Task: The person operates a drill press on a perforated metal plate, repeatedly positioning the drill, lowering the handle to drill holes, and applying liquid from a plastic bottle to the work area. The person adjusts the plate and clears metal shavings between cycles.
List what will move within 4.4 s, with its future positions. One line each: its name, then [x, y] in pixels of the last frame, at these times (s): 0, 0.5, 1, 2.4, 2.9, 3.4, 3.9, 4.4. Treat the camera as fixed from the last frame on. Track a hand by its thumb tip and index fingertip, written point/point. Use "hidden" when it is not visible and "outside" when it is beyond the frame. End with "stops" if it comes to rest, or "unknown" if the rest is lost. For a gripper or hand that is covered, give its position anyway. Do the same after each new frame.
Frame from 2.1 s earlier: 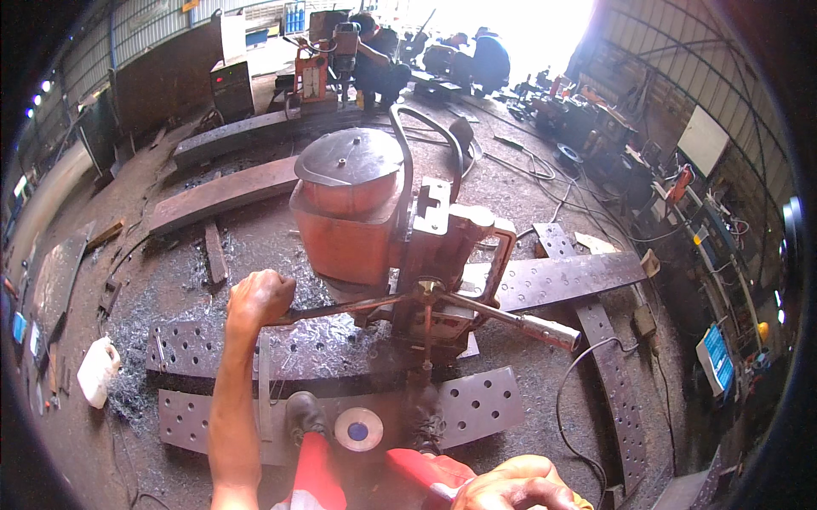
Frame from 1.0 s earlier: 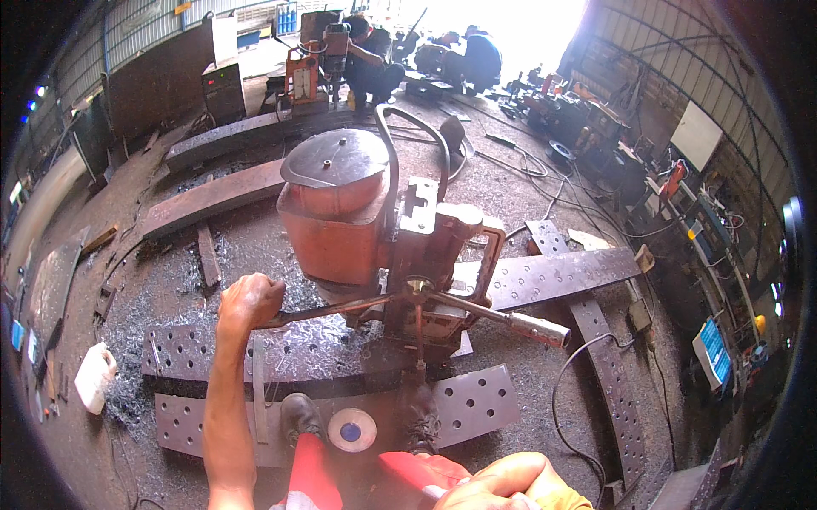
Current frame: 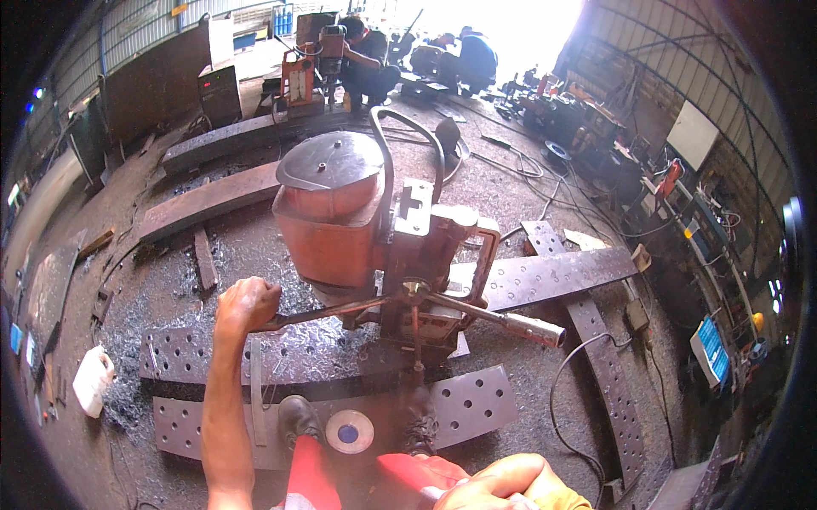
right hand: outside outside [427, 382]/[421, 385] [406, 363]/[414, 378] stops

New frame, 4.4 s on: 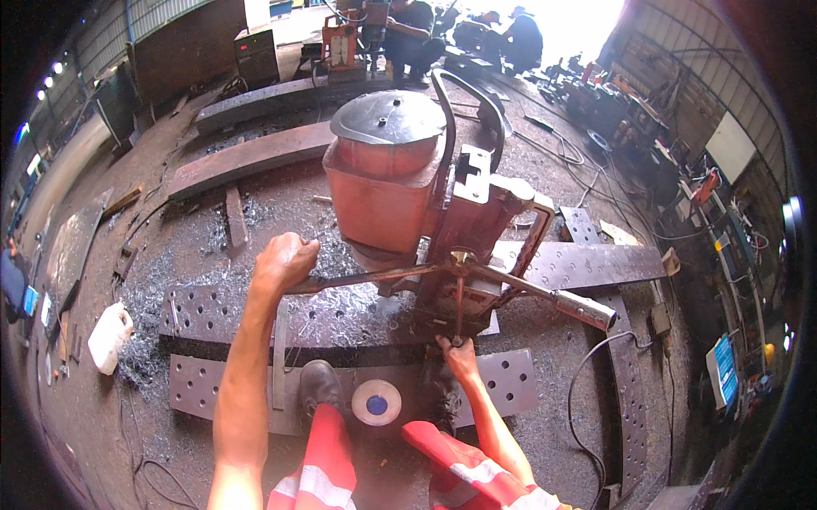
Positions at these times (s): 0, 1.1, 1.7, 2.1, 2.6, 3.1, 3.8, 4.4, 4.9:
right hand: [439, 336]/[445, 351] [442, 338]/[446, 346] [444, 336]/[447, 349] [444, 338]/[449, 352] [445, 338]/[449, 350] [446, 338]/[451, 353] [446, 341]/[452, 358] [449, 341]/[455, 354] [627, 328]/[610, 265]

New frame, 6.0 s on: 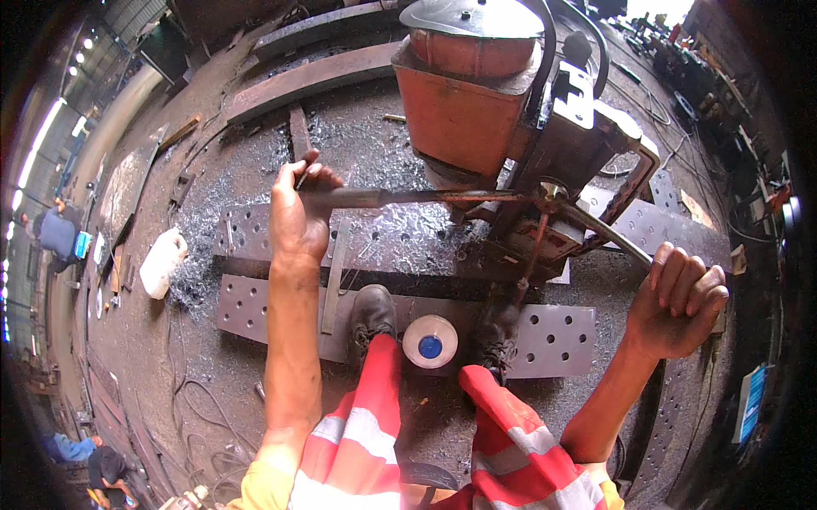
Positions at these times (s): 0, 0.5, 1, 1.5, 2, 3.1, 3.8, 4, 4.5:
three-spoke metal drill feed handle: [550, 196] [553, 197] [530, 200] [524, 201] [524, 203] [524, 204] [556, 194] stops
left hand: [298, 159]/[315, 151] [338, 144]/[336, 149] [393, 208]/[388, 205] [393, 215]/[398, 202] [393, 215]/[397, 203] [392, 216]/[398, 204] [400, 200]/[404, 197] [398, 208]/[396, 209] [393, 215]/[396, 212]
right hand: [726, 295]/[692, 313] [714, 307]/[687, 328] [736, 257]/[718, 298] [735, 242]/[724, 287] [736, 247]/[727, 284] [736, 243]/[726, 283] [657, 311]/[668, 299] [462, 347]/[474, 305] [428, 353]/[442, 302]

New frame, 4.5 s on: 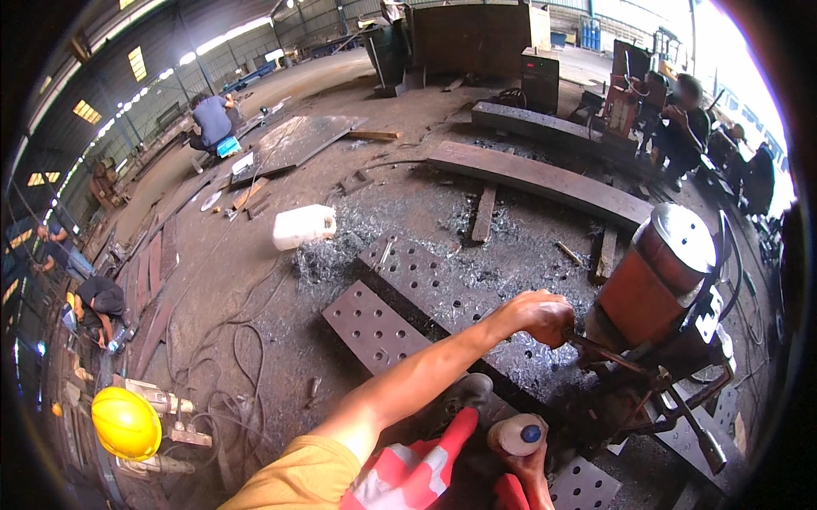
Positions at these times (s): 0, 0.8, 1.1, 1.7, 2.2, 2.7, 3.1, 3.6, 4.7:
plastic bottle with blue cap: [517, 435] [510, 451] [509, 450] [510, 451] [511, 451] [509, 452] [509, 452] [510, 451] [525, 442]
right hand: [495, 448]/[531, 416] [536, 428]/[524, 432] [532, 429]/[525, 432] [533, 430]/[524, 434] [533, 430]/[526, 433] [532, 431]/[525, 436] [534, 431]/[526, 434] [533, 431]/[526, 434] [533, 434]/[544, 424]

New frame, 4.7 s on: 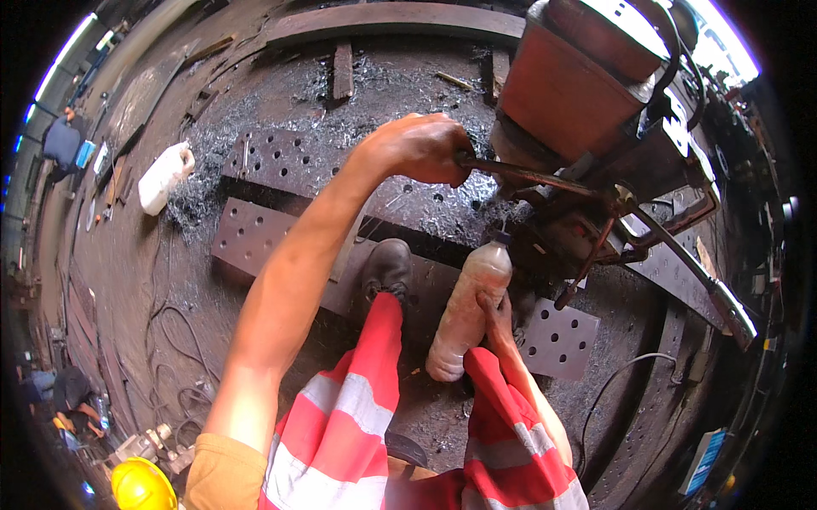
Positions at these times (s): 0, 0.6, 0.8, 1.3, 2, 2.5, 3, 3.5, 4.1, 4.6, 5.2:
right hand: [477, 294]/[488, 276] [451, 327]/[480, 279] [457, 332]/[479, 280] [599, 276]/[594, 273] [590, 277]/[568, 295] stops

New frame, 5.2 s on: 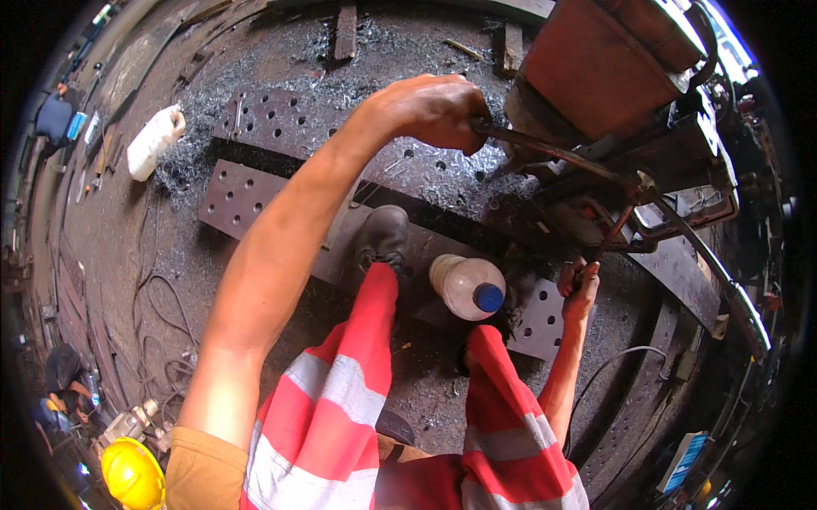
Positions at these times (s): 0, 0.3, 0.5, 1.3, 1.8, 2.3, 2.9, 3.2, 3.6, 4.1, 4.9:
three-spoke metal drill feed handle: [642, 186] [642, 186] [642, 185] [642, 187] [641, 187] [640, 186] [644, 188] [650, 192] [658, 192] [660, 197] [634, 196]
left hand: [468, 138]/[470, 134] [467, 140]/[467, 135] [468, 141]/[466, 135] [467, 141]/[467, 136] [468, 142]/[467, 135] [467, 143]/[469, 137] [473, 141]/[470, 134] [472, 139]/[470, 128] [537, 54]/[575, 47] unknown
right hand: [599, 266]/[574, 280] [599, 266]/[575, 279] [599, 266]/[576, 280] [587, 261]/[572, 280] [585, 259]/[572, 280] [581, 256]/[573, 277] [738, 334]/[739, 304] unknown

